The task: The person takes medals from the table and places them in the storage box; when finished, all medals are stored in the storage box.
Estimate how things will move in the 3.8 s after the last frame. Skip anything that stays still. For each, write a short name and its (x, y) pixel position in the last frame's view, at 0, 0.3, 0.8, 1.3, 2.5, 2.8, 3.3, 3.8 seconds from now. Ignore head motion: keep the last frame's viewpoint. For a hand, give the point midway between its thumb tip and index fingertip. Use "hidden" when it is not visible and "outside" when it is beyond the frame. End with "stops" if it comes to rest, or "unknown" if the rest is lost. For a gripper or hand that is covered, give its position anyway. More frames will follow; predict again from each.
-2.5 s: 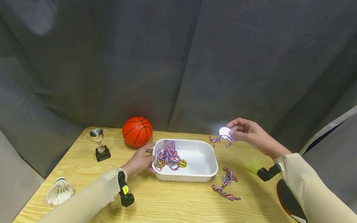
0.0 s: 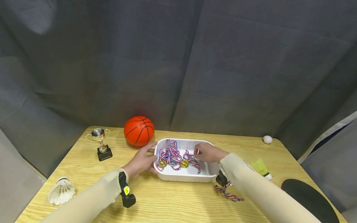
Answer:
silver medal with striped ribbon: (229, 184) (229, 184) (229, 184) (230, 181) (232, 181) (232, 181) (239, 154) (242, 116)
right hand: (200, 156) (210, 146) (229, 161) (234, 178) (236, 177) (236, 176) (245, 153) (247, 117)

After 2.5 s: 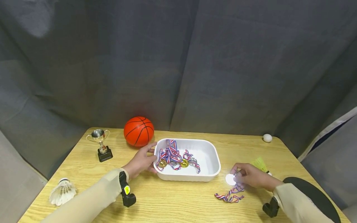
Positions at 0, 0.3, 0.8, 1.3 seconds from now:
silver medal with striped ribbon: (231, 180) (231, 179) (238, 152) (238, 114)
right hand: (236, 176) (236, 175) (244, 151) (245, 115)

